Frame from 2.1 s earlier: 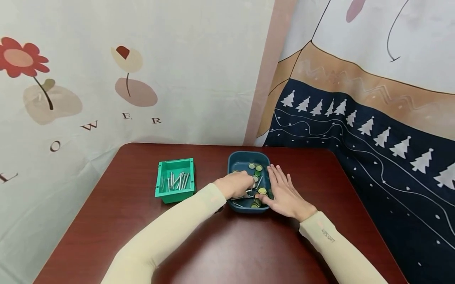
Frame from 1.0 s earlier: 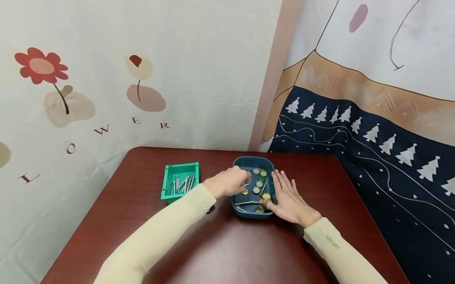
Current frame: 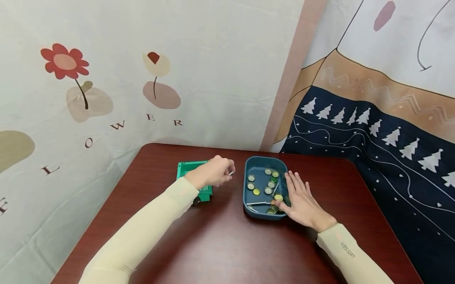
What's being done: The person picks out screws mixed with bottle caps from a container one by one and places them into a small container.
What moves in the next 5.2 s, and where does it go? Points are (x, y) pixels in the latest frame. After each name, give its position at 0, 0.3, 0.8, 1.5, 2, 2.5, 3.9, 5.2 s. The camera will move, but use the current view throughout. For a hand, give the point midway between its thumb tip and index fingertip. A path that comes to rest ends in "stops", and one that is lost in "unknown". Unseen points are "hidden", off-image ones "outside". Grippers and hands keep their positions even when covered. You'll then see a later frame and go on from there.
long silver screw: (230, 174) (225, 171) (214, 169) (201, 168) (196, 173) hidden hidden hidden
left hand: (227, 177) (221, 174) (210, 170) (197, 168) (194, 174) (194, 170) (215, 166) (247, 181)

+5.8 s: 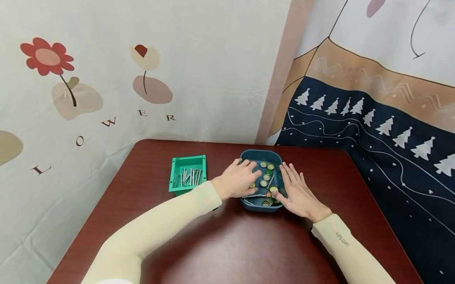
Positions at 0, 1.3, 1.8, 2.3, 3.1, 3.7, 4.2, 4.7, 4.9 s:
long silver screw: (254, 196) (258, 196) (259, 192) (255, 190) (255, 175) (245, 170) (234, 172) (224, 169) (221, 168)
left hand: (253, 183) (252, 195) (254, 189) (251, 187) (253, 176) (243, 169) (233, 166) (223, 163) (219, 163)

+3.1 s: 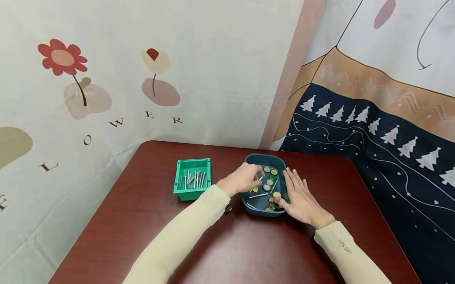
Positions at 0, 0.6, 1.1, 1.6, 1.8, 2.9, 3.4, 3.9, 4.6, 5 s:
long silver screw: (259, 180) (249, 174) (238, 175) (229, 172) (226, 172) (206, 168) (197, 166) (194, 172) hidden hidden
left hand: (257, 180) (248, 173) (237, 169) (228, 167) (224, 166) (203, 162) (195, 162) (192, 167) (202, 162) (217, 162)

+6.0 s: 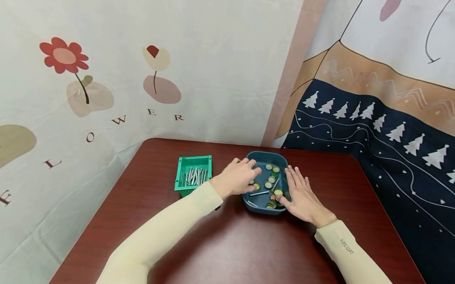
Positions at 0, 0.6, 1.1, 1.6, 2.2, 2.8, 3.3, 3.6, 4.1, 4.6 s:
long silver screw: (259, 193) hidden hidden hidden hidden hidden (258, 189) (260, 186) (255, 179) (247, 176)
left hand: (252, 183) (259, 198) (261, 196) (258, 195) (258, 189) (258, 189) (258, 185) (258, 183) (254, 179) (245, 174)

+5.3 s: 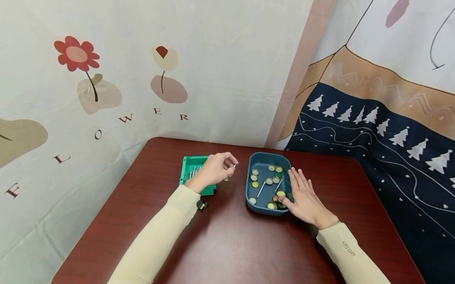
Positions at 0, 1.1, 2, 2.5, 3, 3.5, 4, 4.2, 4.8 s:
long silver screw: (230, 173) (207, 162) (202, 174) hidden hidden hidden hidden hidden hidden
left hand: (230, 168) (204, 161) (198, 167) (204, 166) (218, 164) (238, 168) (254, 174) (261, 176) (276, 180)

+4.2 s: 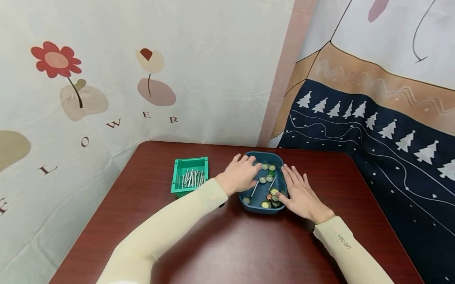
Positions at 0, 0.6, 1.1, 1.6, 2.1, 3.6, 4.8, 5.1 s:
long silver screw: (272, 184) hidden hidden hidden hidden (260, 176) (222, 172) (211, 170)
left hand: (253, 175) (269, 179) (271, 183) (271, 182) (267, 184) (258, 174) (220, 168) (208, 167)

